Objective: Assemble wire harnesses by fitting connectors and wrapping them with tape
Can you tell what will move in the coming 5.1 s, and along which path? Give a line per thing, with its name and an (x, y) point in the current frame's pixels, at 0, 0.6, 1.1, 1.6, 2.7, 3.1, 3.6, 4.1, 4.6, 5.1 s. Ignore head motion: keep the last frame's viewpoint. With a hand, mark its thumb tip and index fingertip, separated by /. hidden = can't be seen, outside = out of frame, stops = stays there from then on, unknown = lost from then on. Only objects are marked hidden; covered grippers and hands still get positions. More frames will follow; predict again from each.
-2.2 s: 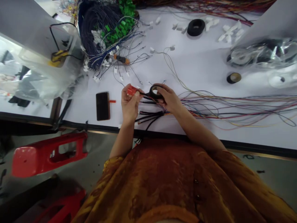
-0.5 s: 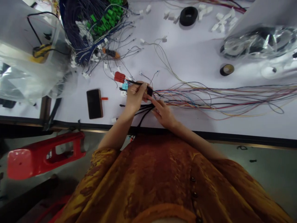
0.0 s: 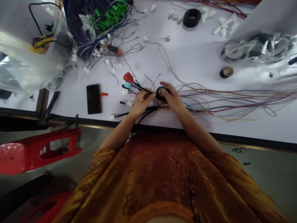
black tape roll: (162, 94) (157, 93) (186, 74) (213, 72) stops
multicolored wire harness with connectors: (185, 102) (184, 100) (175, 99) (178, 99) (183, 98) (182, 96) (177, 98) (175, 98) stops
left hand: (155, 93)/(154, 93) (153, 92)/(153, 94) (148, 95)/(148, 95) (145, 91)/(142, 97) (143, 49)/(142, 52) (135, 46)/(131, 49) (128, 43)/(128, 47) (142, 69)/(138, 74) (139, 71)/(138, 77) (139, 73)/(143, 78)
right hand: (160, 89)/(159, 83) (154, 95)/(152, 92) (177, 76)/(177, 79) (151, 101)/(146, 98) (161, 77)/(161, 82) (154, 81)/(157, 84) (145, 79)/(142, 82) (143, 79)/(144, 83) (149, 78)/(149, 81) (146, 79)/(146, 81)

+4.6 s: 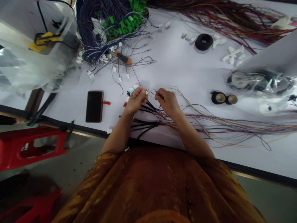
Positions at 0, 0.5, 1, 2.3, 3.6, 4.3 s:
left hand: (148, 89)/(146, 92) (148, 91)/(150, 94) (148, 91)/(149, 95) (150, 92)/(150, 98) (150, 94)/(151, 98) (152, 95)/(150, 99)

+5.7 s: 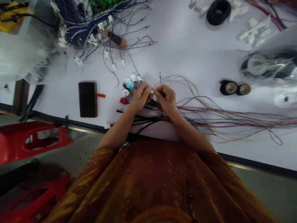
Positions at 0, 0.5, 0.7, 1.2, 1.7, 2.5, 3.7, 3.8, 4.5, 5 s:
multicolored wire harness with connectors: (185, 115) (185, 114) (186, 115) (190, 115) (191, 114) (189, 114) (189, 115) (189, 115) (185, 115) (181, 120)
left hand: (153, 86)/(150, 92) (144, 81)/(145, 87) (143, 79)/(146, 84) (156, 94)/(155, 98) (153, 92)/(155, 95) (147, 81)/(148, 86) (152, 89)/(152, 93) (153, 90)/(152, 92) (142, 85)/(141, 90) (130, 91)/(128, 94)
right hand: (155, 90)/(156, 95) (151, 94)/(147, 90) (155, 90)/(152, 90) (154, 88)/(147, 88) (153, 91)/(154, 95) (157, 85)/(156, 88) (154, 93)/(154, 98) (153, 92)/(154, 98) (142, 94)/(142, 93) (145, 100)/(144, 101)

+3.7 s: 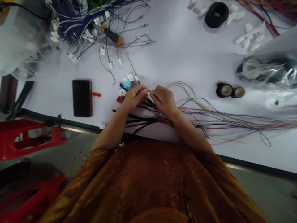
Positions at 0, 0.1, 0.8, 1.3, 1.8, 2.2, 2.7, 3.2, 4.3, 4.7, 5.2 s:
black tape roll: (225, 90) (225, 90) (225, 90) (225, 90) (225, 90) (225, 88) (152, 92) (138, 103) (153, 93) (160, 96) (146, 101)
multicolored wire harness with connectors: (185, 116) (185, 116) (181, 117) (177, 121) (180, 120) (184, 120) (185, 120) (178, 121) (188, 123) (186, 117) (181, 118)
left hand: (149, 89)/(149, 93) (150, 90)/(149, 92) (139, 85)/(137, 90) (126, 90)/(124, 93) (134, 98)/(133, 102) (133, 96)/(132, 97) (137, 92)/(133, 96) (138, 88)/(137, 93) (149, 105)/(147, 104) (142, 86)/(141, 87) (154, 87)/(150, 92)
right hand: (151, 93)/(151, 98) (150, 93)/(151, 98) (139, 94)/(139, 93) (141, 99)/(140, 101) (141, 103)/(140, 105) (218, 86)/(220, 82) (156, 87)/(157, 86) (138, 109)/(139, 105) (155, 87)/(157, 91) (161, 93)/(160, 89) (150, 113)/(151, 100)

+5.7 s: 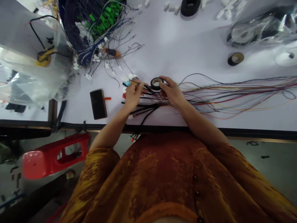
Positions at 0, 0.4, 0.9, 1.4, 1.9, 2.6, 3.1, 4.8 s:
black tape roll: (157, 84) (165, 82) (150, 90) (159, 91) (163, 86) (152, 94) (159, 83) (184, 73)
left hand: (146, 82)/(146, 86) (150, 76)/(147, 81) (155, 76)/(152, 79) (158, 86)/(160, 83) (143, 79)/(145, 83) (158, 82)/(155, 84) (152, 86)/(152, 88) (140, 86)/(127, 78)
right hand: (156, 82)/(158, 78) (164, 83)/(164, 79) (153, 96)/(151, 91) (156, 90)/(156, 82) (163, 83)/(161, 80) (145, 99)/(147, 91) (160, 90)/(158, 87) (254, 81)/(254, 76)

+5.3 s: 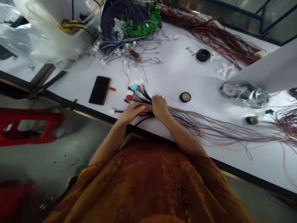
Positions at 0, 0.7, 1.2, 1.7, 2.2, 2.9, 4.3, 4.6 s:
black tape roll: (186, 97) (186, 97) (186, 97) (186, 97) (186, 97) (186, 97) (160, 99) (162, 93)
multicolored wire harness with connectors: (176, 118) (178, 124) (180, 122) (184, 122) (177, 113) (179, 113) stops
left hand: (146, 106)/(146, 105) (152, 98)/(151, 101) (153, 101)/(152, 103) (160, 104)/(157, 104) (155, 98)/(151, 99) (155, 99)/(152, 98) (155, 98)/(150, 99) (153, 97)/(150, 96)
right hand: (150, 104)/(151, 101) (153, 107)/(152, 106) (155, 109)/(155, 111) (158, 109)/(159, 108) (203, 124)/(204, 123) (200, 105)/(199, 106) (160, 92)/(162, 94) (162, 83)/(164, 88)

